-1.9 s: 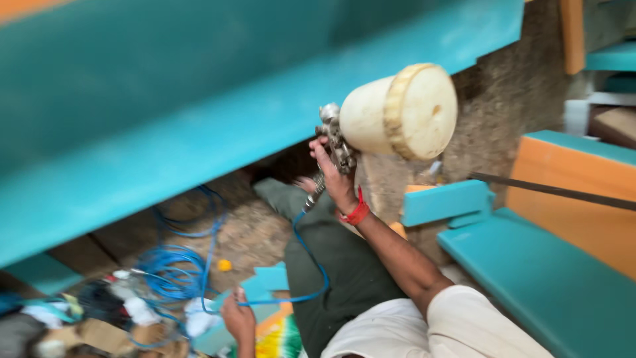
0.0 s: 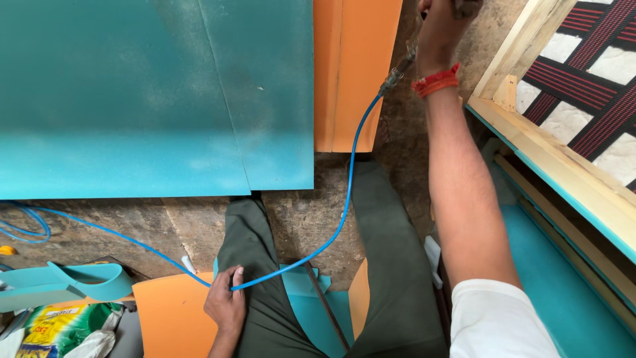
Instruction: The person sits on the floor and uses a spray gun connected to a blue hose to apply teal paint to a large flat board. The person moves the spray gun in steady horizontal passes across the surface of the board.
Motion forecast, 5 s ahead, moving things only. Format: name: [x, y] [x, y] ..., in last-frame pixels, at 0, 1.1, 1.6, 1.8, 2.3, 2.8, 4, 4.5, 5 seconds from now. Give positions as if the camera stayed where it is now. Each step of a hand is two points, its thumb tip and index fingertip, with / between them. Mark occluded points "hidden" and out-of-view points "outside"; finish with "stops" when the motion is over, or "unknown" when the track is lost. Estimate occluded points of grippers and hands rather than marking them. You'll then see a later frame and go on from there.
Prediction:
spray gun with white cup: [437, 15] outside outside outside outside hidden outside hidden [532, 46]
blue air hose: [238, 287] [232, 266] [230, 256] [232, 256] [232, 255] [230, 259] [227, 264] [212, 264] [215, 264]
left hand: [240, 270]/[237, 269] [232, 252]/[229, 251] [231, 243]/[227, 244] [232, 244]/[228, 246] [231, 244]/[228, 246] [231, 247]/[228, 249] [227, 251]/[226, 251] [212, 253]/[213, 253] [213, 252]/[214, 251]
right hand: outside/[438, 2] outside/[478, 5] outside outside outside outside outside/[355, 49] outside [375, 58]/[350, 97]

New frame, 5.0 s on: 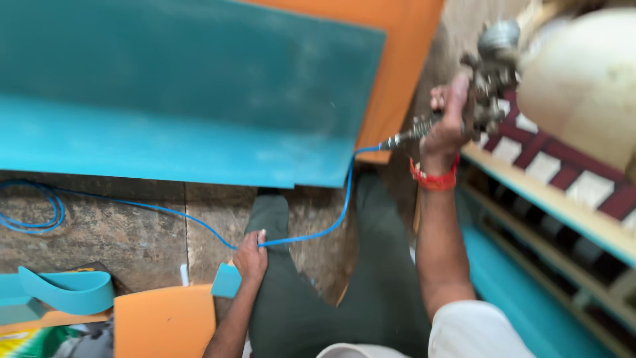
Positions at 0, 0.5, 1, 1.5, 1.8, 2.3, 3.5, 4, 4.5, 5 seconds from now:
spray gun with white cup: [527, 80] [500, 113] [481, 137] [431, 128] [399, 107] [386, 76] [227, 37] outside outside outside
blue air hose: [261, 245] [267, 249] [252, 245] [225, 252] [205, 255] [136, 267] [53, 255] [69, 252] [47, 241] [37, 236]
left hand: [262, 233]/[260, 234] [270, 236]/[266, 239] [256, 232]/[253, 233] [227, 241]/[227, 238] [203, 244]/[202, 241] [135, 252]/[135, 245] [52, 241]/[50, 233] [68, 240]/[67, 232] [44, 231]/[46, 223] [34, 227]/[38, 218]
right hand: [466, 80]/[445, 98] [448, 112]/[429, 115] [436, 128]/[422, 141] [391, 123]/[382, 133] [349, 114]/[343, 122] [331, 73]/[320, 93] [176, 42]/[173, 56] outside/[48, 22] outside outside

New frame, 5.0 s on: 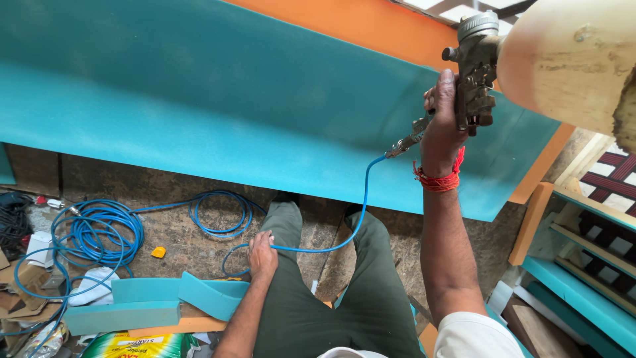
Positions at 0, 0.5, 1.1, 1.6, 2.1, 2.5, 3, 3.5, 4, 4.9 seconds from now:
spray gun with white cup: [509, 68] [430, 24] outside outside outside outside outside outside outside outside
blue air hose: [272, 247] [268, 242] [260, 239] [174, 299] [127, 239] [126, 226] [124, 219] [124, 214] [121, 212] [108, 218]
left hand: [272, 239]/[270, 231] [266, 234]/[265, 227] [257, 231]/[257, 223] [169, 287]/[161, 278] [130, 225]/[124, 216] [127, 215]/[124, 207] [123, 208]/[123, 204] [121, 207]/[121, 201] [118, 213]/[118, 206] [105, 220]/[111, 215]
right hand: [449, 74]/[440, 85] [373, 42]/[368, 53] outside/[277, 10] outside outside outside outside outside outside outside

